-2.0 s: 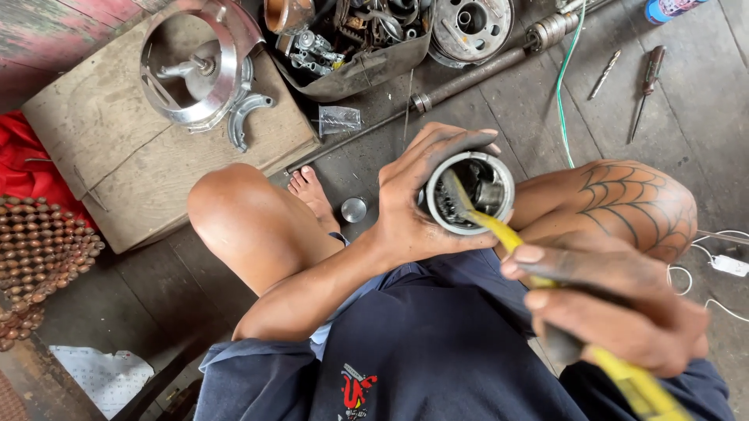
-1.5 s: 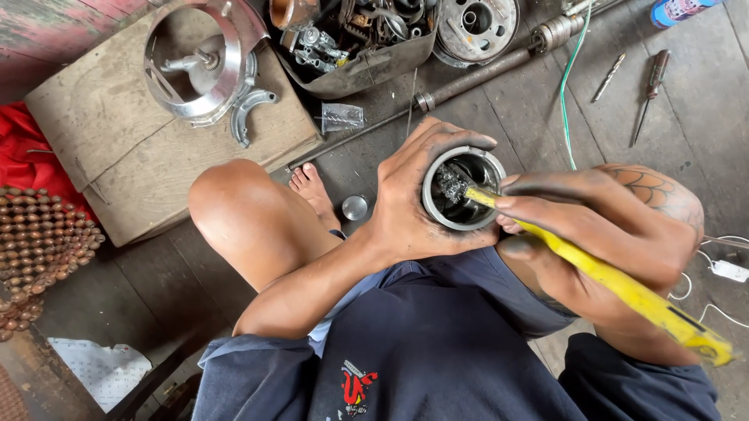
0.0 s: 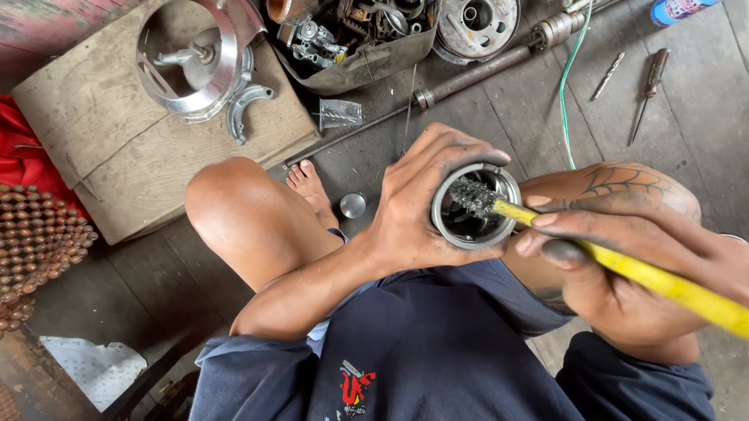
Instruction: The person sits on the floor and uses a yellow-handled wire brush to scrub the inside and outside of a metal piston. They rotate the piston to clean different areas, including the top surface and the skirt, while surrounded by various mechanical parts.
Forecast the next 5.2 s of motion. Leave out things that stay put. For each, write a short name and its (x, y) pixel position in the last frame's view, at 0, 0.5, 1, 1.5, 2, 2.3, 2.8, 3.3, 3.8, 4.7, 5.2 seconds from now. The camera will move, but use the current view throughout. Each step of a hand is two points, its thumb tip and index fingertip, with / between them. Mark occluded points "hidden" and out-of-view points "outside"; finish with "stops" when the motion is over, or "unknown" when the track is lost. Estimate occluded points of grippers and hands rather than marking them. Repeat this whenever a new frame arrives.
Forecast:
yellow-handled wire brush: (609, 257) (591, 313) (604, 281) (562, 305) (600, 280) (593, 301) (613, 295) (608, 285) (619, 286) (556, 308) (563, 315)
metal piston: (475, 205) (468, 225) (450, 205) (403, 168) (395, 168) (401, 170) (406, 169) (440, 184) (441, 195) (462, 231) (454, 237)
left hand: (513, 245)/(496, 160) (488, 219)/(509, 197) (472, 204)/(495, 194) (448, 145)/(462, 151) (441, 153)/(460, 155) (447, 153)/(465, 159) (458, 163)/(471, 158) (476, 196)/(450, 127) (451, 175)/(448, 137) (476, 247)/(464, 194) (455, 286)/(452, 216)
right hand: (548, 253)/(530, 234) (539, 295)/(521, 270) (543, 272)/(541, 262) (512, 278)/(517, 268) (562, 263)/(560, 256) (552, 267)/(554, 264) (578, 278)/(562, 257) (598, 293)/(613, 290) (590, 273)/(609, 276) (509, 285)/(522, 276) (511, 300)/(538, 295)

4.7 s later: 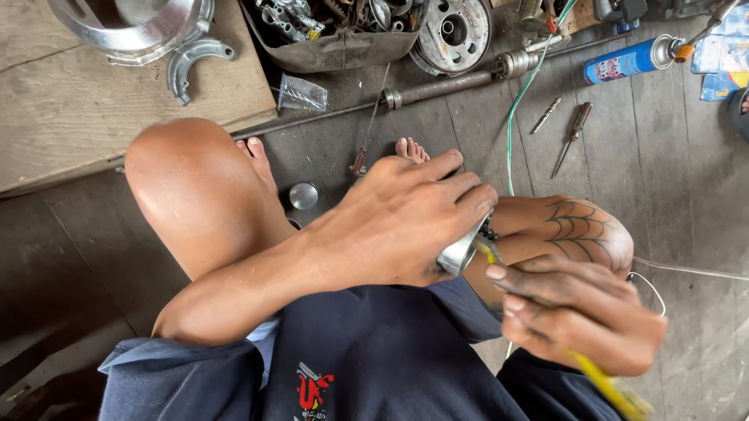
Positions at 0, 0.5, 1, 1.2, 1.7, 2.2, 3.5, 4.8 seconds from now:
yellow-handled wire brush: (552, 327) (561, 335) (564, 340) (562, 338) (561, 340) (576, 321) (583, 329) (583, 321)
metal piston: (456, 242) (446, 246) (450, 261) (452, 264) (452, 264) (453, 242) (456, 237) (470, 238)
left hand: (465, 259)/(469, 206) (443, 296)/(449, 226) (443, 315)/(432, 259) (444, 319)/(433, 260) (442, 316)/(432, 259) (447, 256)/(463, 217) (492, 161)/(447, 198) (478, 169)/(474, 168)
right hand: (506, 301)/(521, 294) (511, 317)/(535, 314) (529, 334)/(547, 327) (527, 350)/(545, 330) (524, 338)/(540, 337) (548, 316)/(558, 308) (568, 313)/(581, 307) (573, 336)/(574, 312)

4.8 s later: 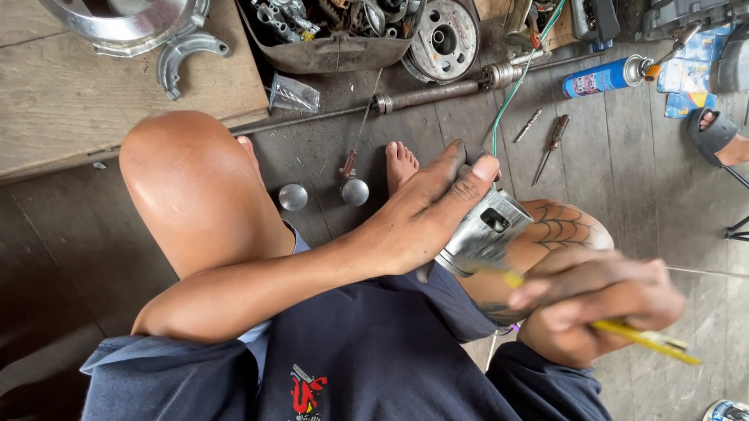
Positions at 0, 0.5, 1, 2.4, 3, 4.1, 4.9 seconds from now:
yellow-handled wire brush: (579, 313) (680, 258) (639, 261) (636, 252) (712, 268) (647, 208) (622, 219)
metal piston: (482, 230) (443, 150) (323, 191) (329, 195) stops
metal piston: (355, 192) (355, 192) (355, 192) (363, 193) (572, 196) (467, 185) (458, 187)
left hand: (485, 166)/(474, 168) (473, 162)/(450, 135) (336, 201)/(333, 172) (348, 197)/(358, 177) (522, 180)/(546, 116) (452, 170)/(484, 147) (442, 159)/(484, 149)
right hand: (569, 329)/(571, 305) (709, 280)/(691, 257) (676, 285)/(648, 268) (672, 279)/(650, 273) (717, 298)/(715, 300) (619, 211)/(648, 193) (616, 211)/(642, 203)

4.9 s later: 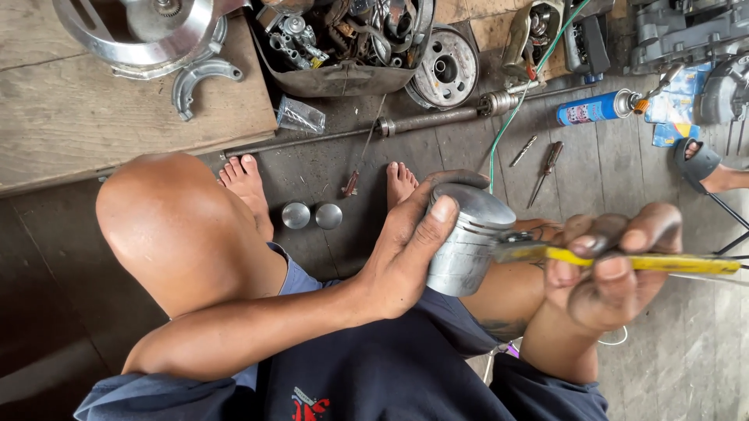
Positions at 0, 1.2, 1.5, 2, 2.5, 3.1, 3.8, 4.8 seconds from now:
yellow-handled wire brush: (614, 261) (651, 268) (636, 266) (629, 262) (622, 265) outside (614, 163) (590, 179)
metal piston: (468, 240) (448, 230) (456, 247) (460, 259) (450, 265) (525, 145) (460, 171) (480, 192)
left hand: (451, 206)/(487, 193) (479, 217)/(487, 200) (470, 224)/(490, 203) (470, 235)/(497, 241) (436, 227)/(521, 218) (556, 74)/(560, 116) (461, 125)/(479, 114) (527, 247)/(509, 99)
right hand: (609, 254)/(632, 246) (651, 264)/(667, 252) (636, 268)/(656, 252) (618, 263)/(636, 253) (633, 271)/(645, 259) outside (624, 167)/(621, 154) (614, 172)/(607, 158)

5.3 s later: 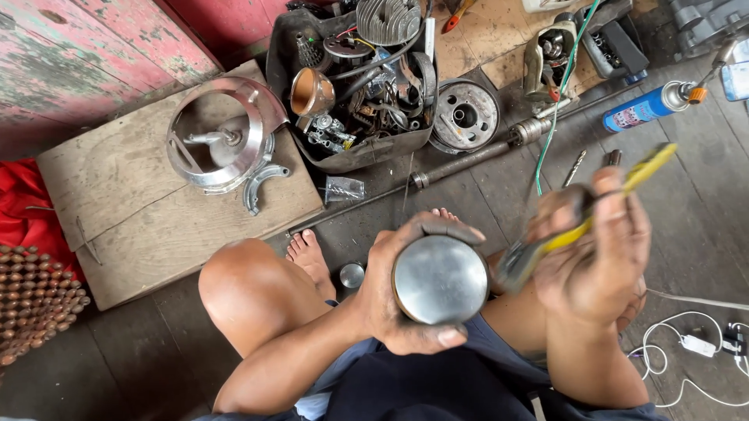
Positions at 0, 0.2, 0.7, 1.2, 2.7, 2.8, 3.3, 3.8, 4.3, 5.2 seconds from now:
yellow-handled wire brush: (585, 222) (584, 228) (586, 245) (585, 250) (590, 265) (609, 246) (588, 266) (567, 264) (581, 270) (593, 290)
metal piston: (440, 281) (446, 295) (445, 274) (437, 254) (428, 244) (434, 243) (428, 241) (428, 233) (434, 241) (443, 241)
left hand: (457, 334)/(468, 232) (458, 359)/(477, 253) (460, 366)/(457, 229) (475, 293)/(421, 218) (463, 266)/(399, 211) (469, 263)/(400, 209) (456, 261)/(393, 202) (454, 256)/(396, 195) (462, 265)/(405, 202) (463, 274)/(418, 197)
right hand: (610, 202)/(595, 191) (600, 213)/(589, 207) (610, 226)/(598, 217) (603, 238)/(599, 231) (594, 253)/(600, 248) (602, 246)/(605, 242) (594, 249)/(597, 247) (571, 258)/(576, 251) (589, 262)/(590, 254) (584, 296)/(591, 295)

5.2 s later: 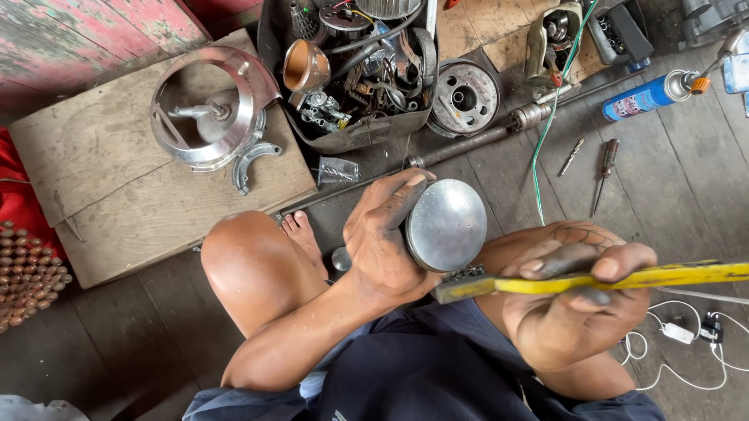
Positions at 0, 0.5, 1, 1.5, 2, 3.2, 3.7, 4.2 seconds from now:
yellow-handled wire brush: (599, 281) (600, 326) (540, 332) (538, 331) (571, 327) (624, 310) (661, 276) (629, 304)
metal piston: (446, 226) (445, 215) (451, 219) (454, 221) (448, 223) (465, 258) (463, 265) (467, 284)
left hand: (465, 260)/(421, 178) (469, 236)/(421, 176) (476, 255)/(421, 176) (476, 252)/(425, 172) (489, 255)/(406, 146) (487, 306)/(463, 174) (495, 308)/(469, 177) (498, 337)/(479, 187)
right hand: (591, 286)/(596, 286) (595, 340)/(640, 325) (542, 344)/(557, 324) (530, 338)/(568, 340) (573, 322)/(609, 319) (648, 302)/(654, 297) (659, 278)/(666, 279) (653, 295)/(654, 295)

